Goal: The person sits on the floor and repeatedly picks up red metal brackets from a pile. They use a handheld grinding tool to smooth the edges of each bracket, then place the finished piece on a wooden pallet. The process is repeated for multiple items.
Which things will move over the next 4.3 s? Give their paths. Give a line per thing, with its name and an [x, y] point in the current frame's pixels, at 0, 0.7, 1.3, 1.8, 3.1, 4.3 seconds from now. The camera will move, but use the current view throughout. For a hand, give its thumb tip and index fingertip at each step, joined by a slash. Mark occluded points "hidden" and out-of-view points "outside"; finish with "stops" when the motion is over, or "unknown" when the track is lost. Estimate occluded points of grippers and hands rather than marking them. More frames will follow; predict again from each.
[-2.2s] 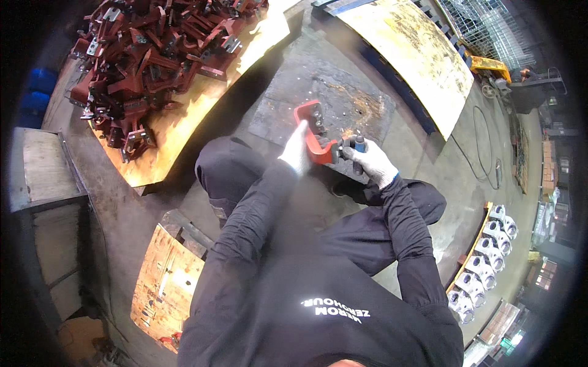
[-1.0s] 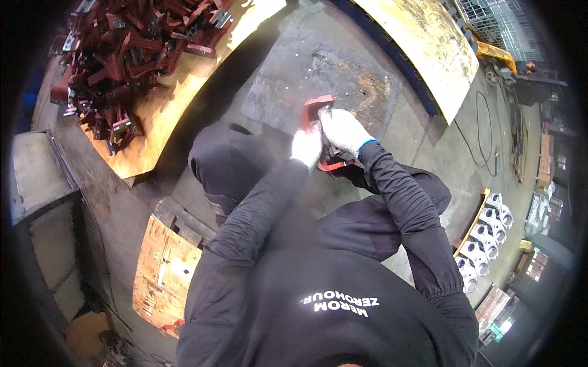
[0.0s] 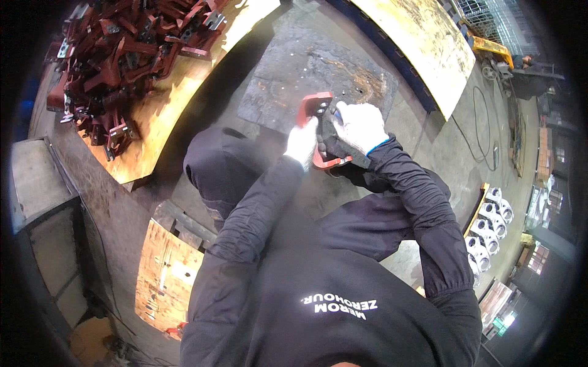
red metal bracket: [314, 128] [311, 128] [312, 129] [315, 125] [307, 119] [311, 116]
blue-handled deburring tool: [337, 116] [321, 116] [337, 120] [333, 118] [334, 116] [359, 117]
left hand: [314, 117]/[319, 127] [316, 121]/[315, 130] [313, 117]/[316, 126] [314, 113]/[318, 125] [304, 108]/[313, 108] [307, 106]/[314, 110]
right hand: [335, 117]/[343, 112] [317, 127]/[322, 129] [332, 122]/[335, 118] [331, 121]/[340, 123] [330, 119]/[338, 113] [351, 118]/[350, 121]

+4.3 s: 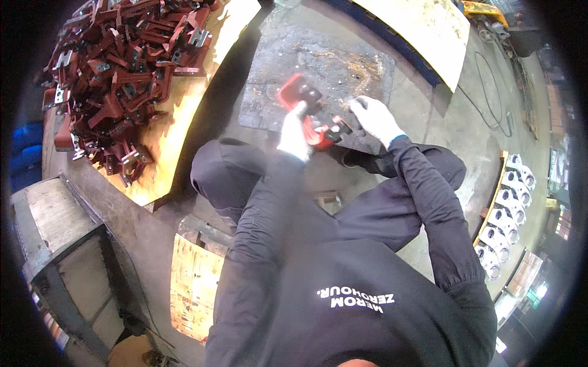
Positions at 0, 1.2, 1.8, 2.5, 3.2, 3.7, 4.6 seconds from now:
red metal bracket: [310, 112] [298, 111] [303, 111] [312, 112] [267, 54] [262, 55] [265, 58]
blue-handled deburring tool: [358, 105] [359, 122] [357, 133] [377, 138] [342, 105] [345, 99] [336, 103]
left hand: [303, 103]/[312, 105] [303, 103]/[304, 104] [306, 103]/[307, 103] [298, 95]/[302, 104] [279, 49]/[265, 63] [277, 49]/[264, 64] [277, 54]/[267, 66]
right hand: [350, 107]/[351, 109] [356, 125]/[360, 116] [353, 132]/[359, 125] [372, 133]/[375, 128] [337, 108]/[339, 83] [337, 100]/[338, 81] [332, 100]/[336, 85]

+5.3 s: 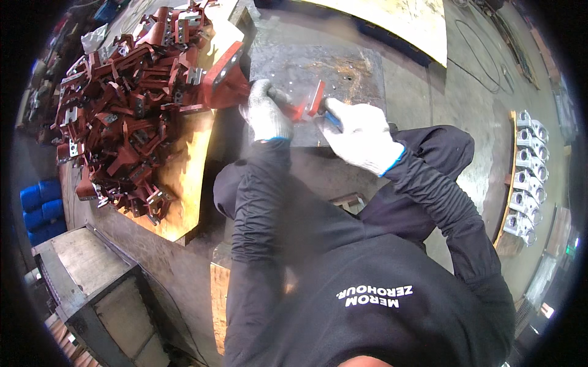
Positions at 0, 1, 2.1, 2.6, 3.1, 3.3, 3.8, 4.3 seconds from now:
red metal bracket: [257, 92] [139, 184] [297, 359] hidden hidden hidden hidden hidden
blue-handled deburring tool: [331, 118] hidden [398, 69] [407, 81] [393, 82] [353, 91] [345, 121] [366, 129]
red metal bracket: [157, 201] [157, 201] [157, 201] [152, 199] [143, 196] [144, 176] [323, 120] [323, 120]
left hand: [267, 81]/[266, 89] [150, 158]/[155, 155] [228, 272]/[216, 276] [160, 196]/[151, 194] [139, 183]/[137, 192] [154, 169]/[149, 172] [329, 119]/[317, 100] [307, 122]/[321, 123]
right hand: [322, 120]/[327, 108] [405, 51]/[404, 48] [388, 73]/[388, 71] [396, 82]/[397, 79] [383, 83]/[384, 79] [342, 97]/[340, 90] [336, 138]/[329, 116] [348, 132]/[350, 119]

